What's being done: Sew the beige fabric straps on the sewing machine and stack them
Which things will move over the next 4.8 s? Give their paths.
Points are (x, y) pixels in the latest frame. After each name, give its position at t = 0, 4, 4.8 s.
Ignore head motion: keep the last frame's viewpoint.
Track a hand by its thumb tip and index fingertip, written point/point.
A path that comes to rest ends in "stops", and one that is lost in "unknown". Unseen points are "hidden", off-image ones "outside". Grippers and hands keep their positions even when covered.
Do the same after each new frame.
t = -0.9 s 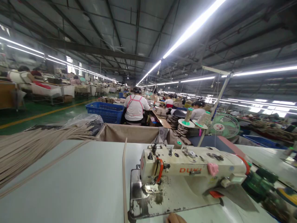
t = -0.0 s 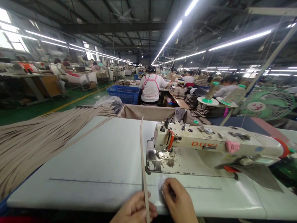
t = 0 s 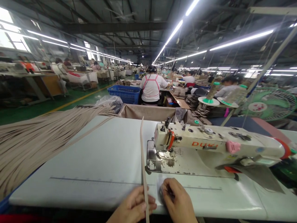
long beige fabric strap: (145, 181) (122, 169) (118, 170)
small metal thread snips: hidden (244, 163) (159, 160)
left hand: (145, 203)/(149, 190) (124, 173)/(124, 168) (123, 173)/(122, 169)
right hand: (167, 187)/(166, 189) (241, 166)/(241, 159) (159, 164)/(162, 167)

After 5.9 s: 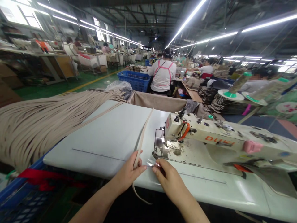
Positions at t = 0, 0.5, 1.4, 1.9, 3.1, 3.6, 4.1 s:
long beige fabric strap: (138, 156) (140, 158) (146, 163) (165, 159) (165, 154) stops
small metal thread snips: (155, 164) (147, 162) hidden hidden hidden hidden hidden
left hand: (145, 165)/(143, 152) (148, 170)/(147, 156) (149, 156)/(153, 156) (157, 182)/(162, 160) (161, 157)/(163, 141) (163, 157)/(164, 144) (163, 157)/(161, 140)
right hand: (155, 167)/(156, 170) (150, 165)/(149, 168) (155, 180)/(142, 174) (169, 174)/(163, 165) (171, 166)/(163, 156) (172, 166)/(164, 155) (167, 169)/(165, 160)

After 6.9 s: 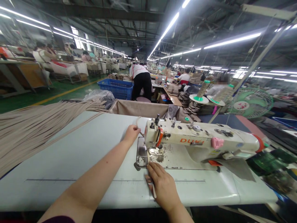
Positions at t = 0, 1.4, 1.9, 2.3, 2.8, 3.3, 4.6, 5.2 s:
long beige fabric strap: (142, 133) (114, 177) (114, 178) (115, 178) (111, 183) (113, 185) (148, 160) (148, 160)
left hand: (140, 129)/(138, 130) (117, 175)/(119, 164) (117, 178)/(119, 167) (119, 179)/(121, 168) (116, 175)/(118, 172) (119, 176)/(124, 174) (138, 206)/(142, 170) unknown
right hand: (150, 178)/(146, 166) (129, 172)/(131, 177) (129, 166)/(131, 173) (126, 168)/(129, 173) (127, 172)/(131, 179) (129, 169)/(130, 177) (168, 169)/(174, 183) (196, 125)/(191, 123)

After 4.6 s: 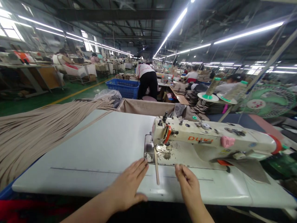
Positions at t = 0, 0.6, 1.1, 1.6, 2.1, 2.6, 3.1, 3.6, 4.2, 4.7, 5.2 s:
long beige fabric strap: (155, 155) (155, 155) (155, 155) (155, 154) (155, 152) (153, 139) (154, 132) (152, 131) (147, 127) (138, 131) (141, 139)
right hand: (176, 165)/(181, 179) (205, 122)/(200, 121) (203, 144)/(198, 140) (180, 164)/(179, 165) stops

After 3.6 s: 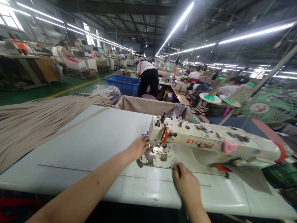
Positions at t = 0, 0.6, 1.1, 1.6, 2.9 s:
long beige fabric strap: (149, 131) (144, 127) (135, 131) (137, 139) (123, 157)
left hand: (148, 146)/(152, 144) (149, 145)/(150, 145) (146, 150)/(146, 151) (149, 160)/(150, 159) (148, 174)/(150, 170)
right hand: (177, 168)/(177, 169) (177, 168)/(177, 169) (177, 168)/(177, 170) (177, 169)/(177, 169) outside

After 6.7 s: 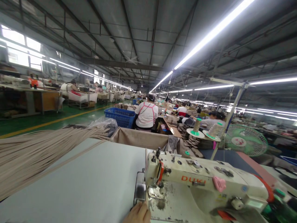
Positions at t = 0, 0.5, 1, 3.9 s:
long beige fabric strap: hidden (146, 186) (145, 185) (130, 165)

